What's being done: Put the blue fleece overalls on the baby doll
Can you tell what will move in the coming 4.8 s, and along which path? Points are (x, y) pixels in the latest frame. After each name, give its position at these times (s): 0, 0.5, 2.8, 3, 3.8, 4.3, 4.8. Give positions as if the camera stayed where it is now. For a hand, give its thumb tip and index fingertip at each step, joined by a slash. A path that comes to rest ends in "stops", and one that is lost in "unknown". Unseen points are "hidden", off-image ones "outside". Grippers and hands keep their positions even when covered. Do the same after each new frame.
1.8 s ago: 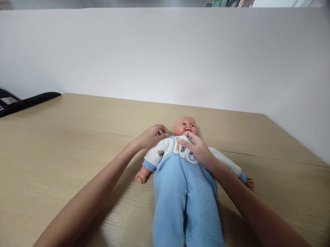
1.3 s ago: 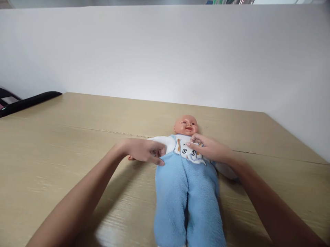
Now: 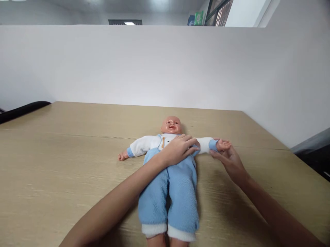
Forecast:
left hand: (199, 149)/(197, 148) (197, 155)/(198, 152) (183, 140)/(186, 134) (187, 140)/(186, 135) (188, 140)/(188, 137) (198, 154)/(193, 152) (198, 153)/(192, 151)
right hand: (210, 150)/(214, 141) (195, 153)/(191, 145) (193, 140)/(190, 142) (198, 154)/(196, 148) (214, 161)/(217, 152) (196, 160)/(198, 164) (210, 164)/(211, 152)

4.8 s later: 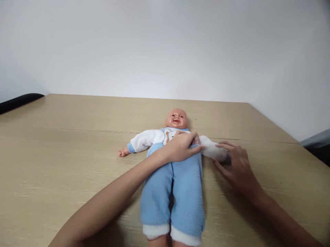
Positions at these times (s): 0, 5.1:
right hand: (215, 159)/(217, 147) (186, 161)/(185, 162)

